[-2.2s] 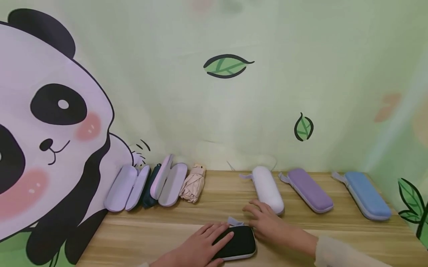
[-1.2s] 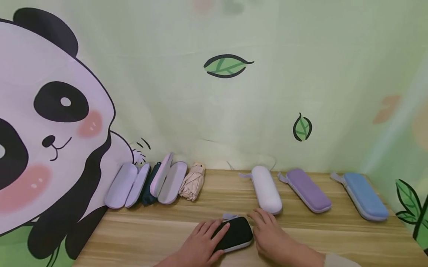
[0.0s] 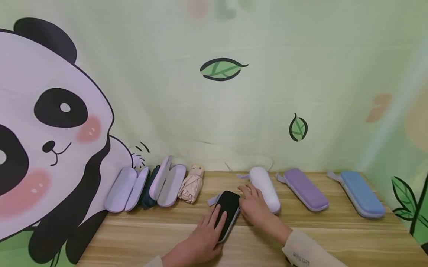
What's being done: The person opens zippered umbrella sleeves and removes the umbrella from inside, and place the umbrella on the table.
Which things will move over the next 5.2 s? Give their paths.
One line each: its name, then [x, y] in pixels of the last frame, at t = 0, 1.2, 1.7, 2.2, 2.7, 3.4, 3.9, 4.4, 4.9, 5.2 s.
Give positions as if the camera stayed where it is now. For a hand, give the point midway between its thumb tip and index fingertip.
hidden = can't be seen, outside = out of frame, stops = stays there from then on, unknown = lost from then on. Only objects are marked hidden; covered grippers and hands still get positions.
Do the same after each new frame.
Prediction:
black zippered umbrella case: [223, 215] [223, 216] [223, 216] [224, 217] [224, 214] [221, 233] [219, 226] [222, 219] [222, 225] [220, 222]
right hand: [237, 201] [237, 200] [236, 201] [236, 212] [238, 226] [244, 221] [246, 215] [245, 216] [245, 208] [242, 204]

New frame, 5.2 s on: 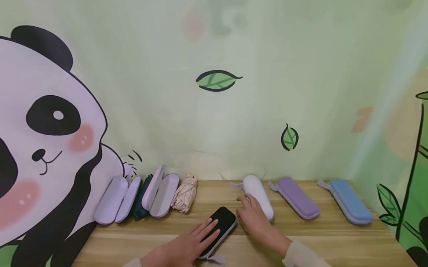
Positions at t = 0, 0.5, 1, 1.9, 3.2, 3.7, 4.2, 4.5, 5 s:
left hand: [212, 242] [214, 236] [214, 236] [214, 234] [213, 232] [211, 233] [208, 235] [208, 236] [211, 226]
right hand: [237, 212] [234, 209] [234, 212] [217, 238] [217, 241] [215, 241] [213, 239] [212, 242] [224, 213]

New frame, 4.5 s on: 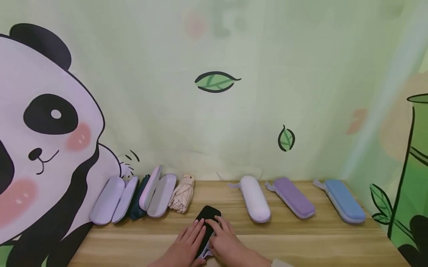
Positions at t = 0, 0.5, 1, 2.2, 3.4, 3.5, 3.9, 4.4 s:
black zippered umbrella case: [205, 231] [205, 231] [206, 234] [214, 231] [203, 232] stops
left hand: [206, 235] [208, 226] [211, 227] [223, 237] [196, 229] [197, 232] [203, 237] [204, 235]
right hand: [209, 242] [222, 213] [223, 207] [228, 209] [218, 216] stops

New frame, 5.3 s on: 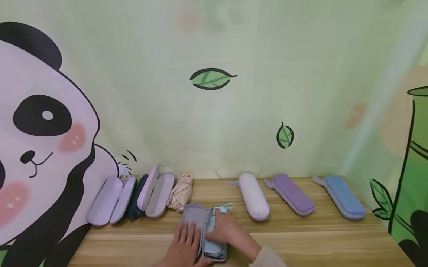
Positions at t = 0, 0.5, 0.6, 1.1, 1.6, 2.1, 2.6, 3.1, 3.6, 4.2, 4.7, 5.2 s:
black zippered umbrella case: [203, 232] [205, 232] [204, 232] [205, 233] [203, 234] [202, 234] [203, 233] [204, 234] [201, 230] [205, 226] [200, 215] [200, 199]
light blue folded umbrella: [216, 232] [217, 232] [217, 232] [218, 232] [222, 224] [234, 231] [241, 235] [241, 235] [240, 236] [241, 233] [234, 219] [230, 204]
left hand: [204, 234] [205, 235] [204, 236] [204, 235] [204, 236] [203, 237] [203, 237] [203, 236] [224, 227] [232, 223] [225, 211] [223, 198]
right hand: [209, 215] [211, 211] [211, 212] [211, 213] [216, 205] [225, 209] [231, 214] [231, 213] [238, 201] [242, 197] stops

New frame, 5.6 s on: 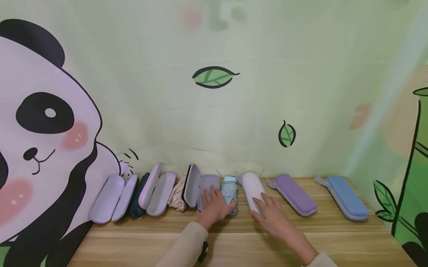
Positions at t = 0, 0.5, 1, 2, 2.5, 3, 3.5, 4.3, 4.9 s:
white zippered umbrella case: [255, 196] [255, 196] [256, 197] [259, 206] [252, 232] [252, 234] [253, 235] [249, 229] [253, 234]
left hand: [223, 189] [222, 187] [231, 184] [255, 204] [244, 230] unknown
right hand: [247, 199] [247, 200] [256, 194] [272, 190] [262, 205] [261, 213] [262, 211] [273, 204] [266, 211]

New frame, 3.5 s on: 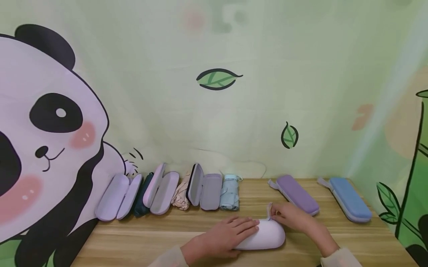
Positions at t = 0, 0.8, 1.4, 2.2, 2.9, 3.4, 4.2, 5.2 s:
white zippered umbrella case: [255, 234] [251, 229] [255, 233] [253, 229] [258, 221] [258, 217] [257, 221] [264, 240]
left hand: [245, 232] [245, 225] [245, 231] [244, 225] [250, 218] [250, 214] [255, 225] [267, 236]
right hand: [265, 211] [275, 204] [268, 212] [274, 214] [269, 218] [260, 223] [265, 222] [284, 224]

